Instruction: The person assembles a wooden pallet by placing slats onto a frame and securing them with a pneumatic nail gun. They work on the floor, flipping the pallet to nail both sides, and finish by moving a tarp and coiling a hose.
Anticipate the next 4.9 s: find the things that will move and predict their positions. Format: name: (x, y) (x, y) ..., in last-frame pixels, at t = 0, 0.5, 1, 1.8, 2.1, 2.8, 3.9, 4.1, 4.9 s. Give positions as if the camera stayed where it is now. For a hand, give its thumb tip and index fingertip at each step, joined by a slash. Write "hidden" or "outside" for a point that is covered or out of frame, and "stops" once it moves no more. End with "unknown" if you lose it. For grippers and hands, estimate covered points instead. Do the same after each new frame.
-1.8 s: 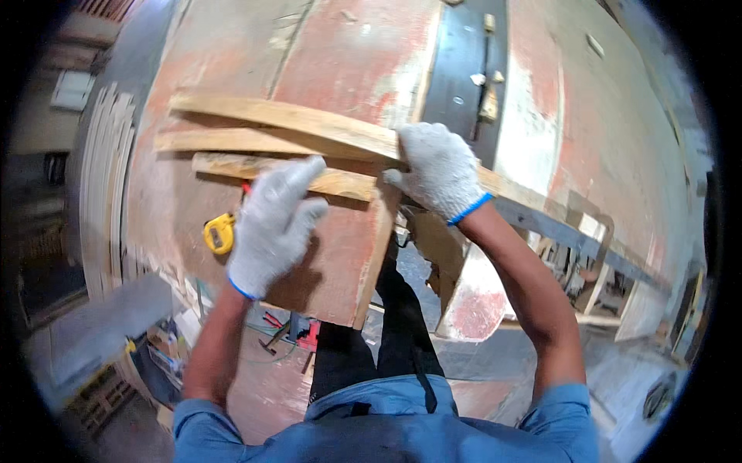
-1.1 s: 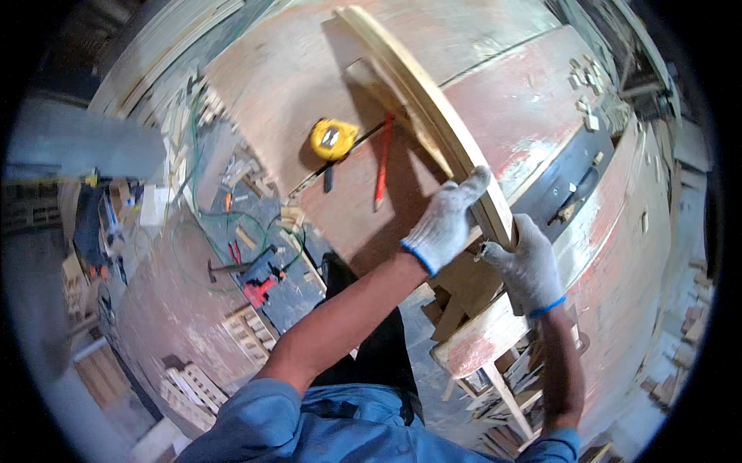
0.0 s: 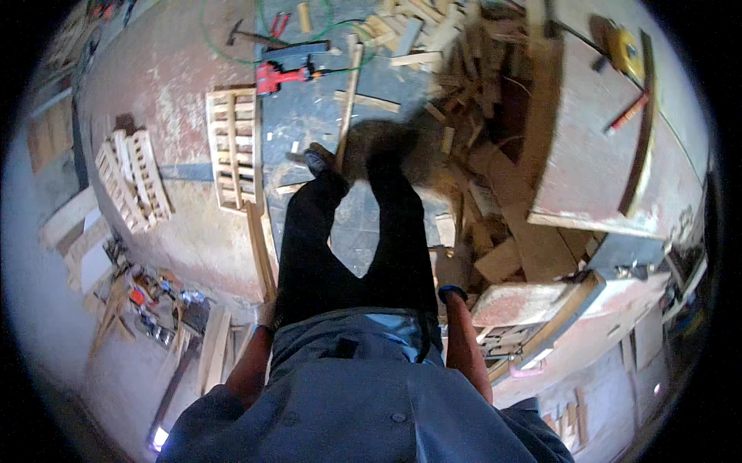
long wooden slat: (265, 266) (277, 256) (301, 266) (237, 174) (247, 143) (266, 145) (259, 145) (258, 146) (234, 154)
long wooden slat: (257, 269) (270, 258) (322, 266) (270, 167) (267, 136) (300, 133) stops
left hand: (280, 301)/(278, 297) (282, 300)/(285, 297) (298, 315)/(295, 308) (243, 243)/(236, 233) (264, 172)/(254, 167) (266, 156)/(258, 157) (250, 174)/(255, 175) (248, 174)/(256, 179) (237, 161)/(226, 161)
right hand: (443, 245)/(457, 249) (447, 262)/(463, 248) (331, 300)/(337, 286) (221, 146)/(217, 136) (231, 102)/(225, 96) (267, 95)/(266, 94) (251, 125)/(258, 119) (250, 128)/(258, 121) (235, 117)/(233, 116)

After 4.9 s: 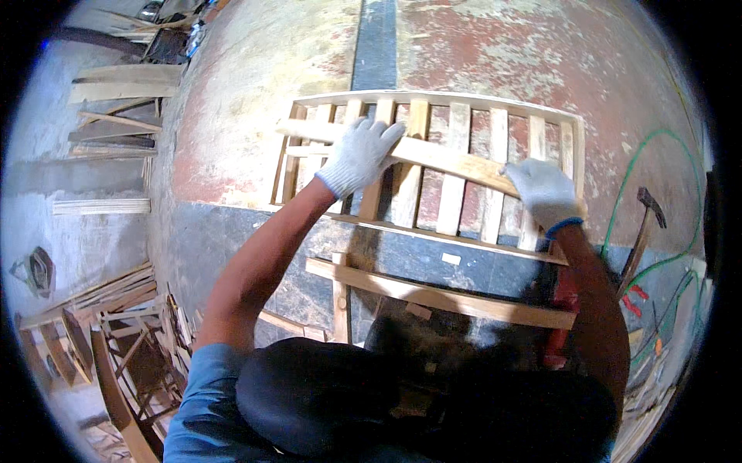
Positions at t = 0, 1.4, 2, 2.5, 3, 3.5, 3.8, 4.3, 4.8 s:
long wooden slat: (417, 153) (450, 104) (431, 204) (425, 222) (408, 217) (424, 209) (427, 201) (453, 216) (444, 192)
slatted wooden pallet frame: (429, 168) (429, 168) (429, 168) (429, 168) (429, 168) (429, 168) (429, 168) (429, 168) (420, 129)
left hand: (395, 156)/(399, 127) (374, 110)/(378, 84) (358, 202)/(372, 174) (379, 201)/(374, 196) (385, 191)/(370, 206) (375, 176)/(361, 187) (361, 169)/(341, 186) (443, 238)/(447, 197) (435, 212)/(430, 175)
right hand: (514, 178)/(517, 169) (536, 129)/(528, 123) (509, 217)/(524, 224) (509, 230)/(518, 231) (520, 217)/(523, 218) (514, 216)/(519, 214) (512, 200)/(515, 206) (506, 215)/(518, 228) (514, 197)/(522, 197)

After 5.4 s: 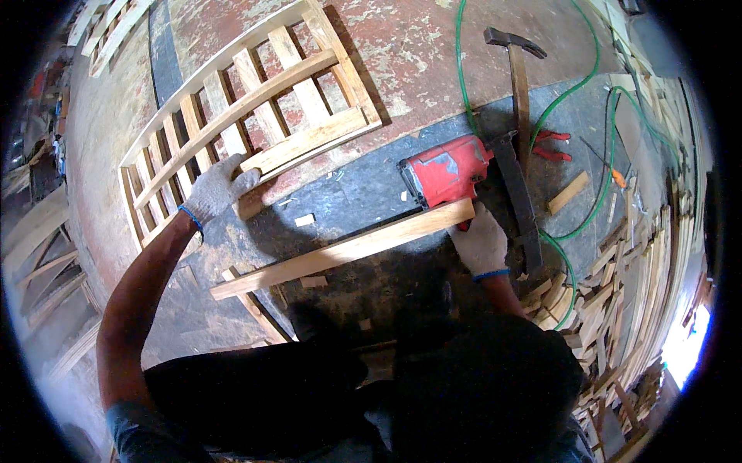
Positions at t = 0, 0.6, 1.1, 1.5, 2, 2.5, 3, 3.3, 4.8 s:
red pneumatic nail gun: (452, 174) (493, 180) (525, 136) (492, 135) (481, 127) (479, 116) (475, 114) (475, 113) (468, 196)
left hand: (260, 173)/(246, 160) (260, 153)/(252, 166) (260, 150)/(250, 164) (257, 152)/(247, 168) (257, 152)/(247, 167) (256, 152)/(250, 165) (257, 152)/(249, 167) (256, 152)/(248, 169) (289, 172)/(265, 143)
right hand: (457, 226)/(475, 212) (504, 238)/(509, 221) (530, 181)/(522, 171) (507, 162)/(484, 156) (501, 147)/(476, 142) (500, 136)/(471, 128) (499, 129)/(473, 122) (498, 129)/(468, 120) (467, 211)/(457, 233)

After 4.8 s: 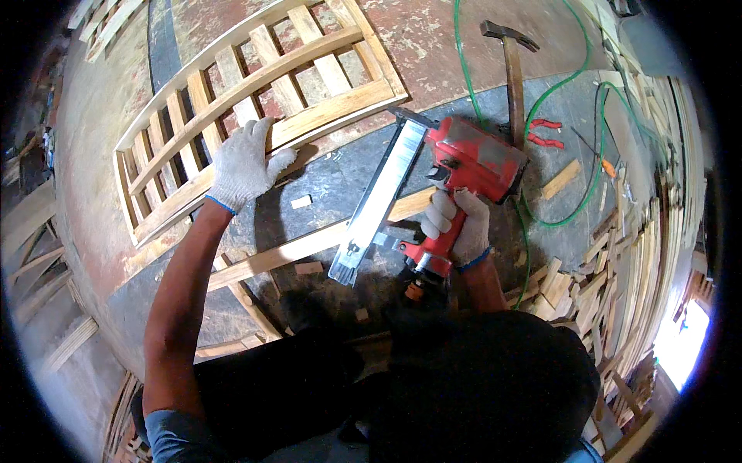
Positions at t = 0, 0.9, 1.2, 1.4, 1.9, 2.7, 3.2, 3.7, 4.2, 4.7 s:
long wooden slat: (261, 141) (263, 141) (262, 141) (261, 141) (264, 138) (244, 168) (192, 281) (191, 295) (155, 125) (198, 41)
slatted wooden pallet frame: (238, 95) (239, 94) (238, 95) (237, 96) (239, 94) (231, 114) (207, 210) (215, 222) (228, 94) (250, 48)
red pneumatic nail gun: (466, 171) (449, 176) (449, 176) (447, 176) (460, 172) (474, 174) (452, 189) stops
left hand: (290, 149)/(267, 120) (288, 143)/(266, 128) (291, 145)/(266, 126) (288, 143)/(266, 127) (293, 145)/(266, 129) (269, 187)/(252, 160) (218, 286)/(213, 277) (212, 294)/(205, 287) (160, 134)/(170, 118) (303, 101)/(288, 93)
right hand: (466, 185)/(457, 207) (456, 188)/(447, 215) (456, 188)/(448, 217) (454, 187)/(445, 218) (466, 181)/(451, 194) (467, 134)/(463, 142) (313, 159)/(325, 144) (316, 181)/(328, 177) (318, 205)/(334, 213) (435, 210)/(429, 223)

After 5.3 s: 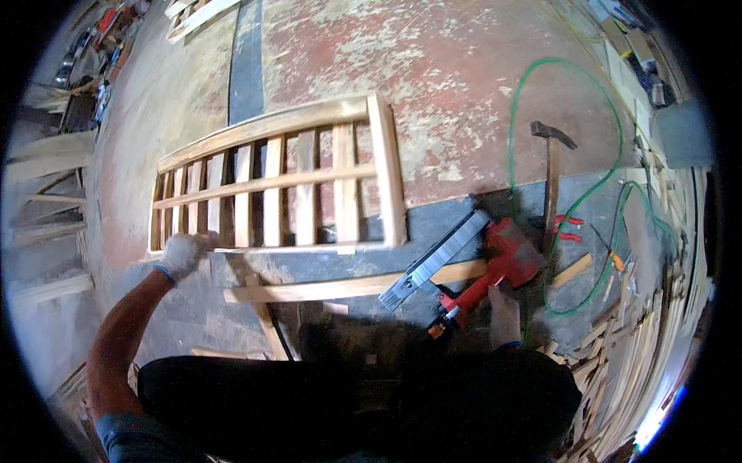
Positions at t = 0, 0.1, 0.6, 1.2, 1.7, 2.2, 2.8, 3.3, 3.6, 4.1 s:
long wooden slat: (255, 131) (242, 156) (245, 154) (248, 153) (247, 154) (247, 154) (247, 154) (248, 154) (245, 153) (236, 111)
slatted wooden pallet frame: (261, 184) (248, 211) (253, 210) (252, 211) (257, 210) (260, 211) (260, 210) (261, 209) (258, 211) (254, 213)
red pneumatic nail gun: (504, 257) (502, 257) (504, 260) (477, 201) (444, 166) (439, 160) (436, 161) (437, 162) (446, 173) (516, 202)
left hand: (206, 252)/(207, 247) (186, 260)/(182, 260) (287, 158)/(297, 127) (298, 147)/(301, 134) (295, 147)/(300, 132) (294, 150)/(299, 132) (295, 145)/(299, 130) (295, 145)/(301, 131) (293, 150)/(298, 132) (269, 273)/(275, 251)
right hand: (493, 288)/(484, 299) (491, 290)/(480, 297) (503, 270)/(491, 276) (487, 229)/(483, 252) (463, 195)/(448, 205) (459, 181)/(444, 199) (459, 180)/(458, 213) (457, 186)/(452, 214) (463, 189)/(464, 218) (529, 211)/(520, 215)

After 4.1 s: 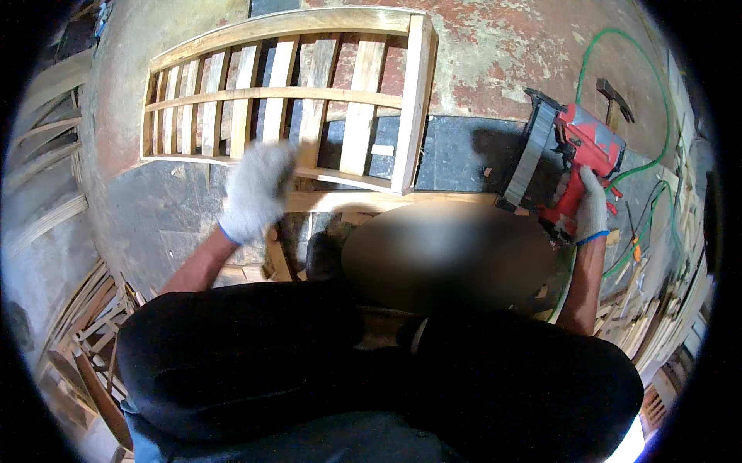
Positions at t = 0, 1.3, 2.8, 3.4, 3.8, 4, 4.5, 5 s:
long wooden slat: (371, 203) (316, 226) (279, 89) (294, 82) (301, 79) (302, 78) (305, 78) (316, 73)
slatted wooden pallet frame: (276, 94) (265, 41) (292, 39) stops
red pneumatic nail gun: (580, 150) (594, 129) (594, 129) (594, 129) (594, 129) (594, 129) (594, 129) (600, 138)
left hand: (285, 168)/(297, 141) (326, 224)/(331, 207) (286, 68)/(286, 80) (275, 72)/(274, 82) (273, 73)/(269, 87) (273, 73)/(269, 86) (364, 91)/(349, 55) (364, 89)/(349, 58)
right hand: (585, 165)/(574, 166) (446, 74)/(461, 72) (397, 28)/(422, 38) (374, 65)/(382, 65) (359, 61)/(384, 69) (359, 61)/(383, 68) (363, 62)/(385, 68) (577, 158)/(590, 161)

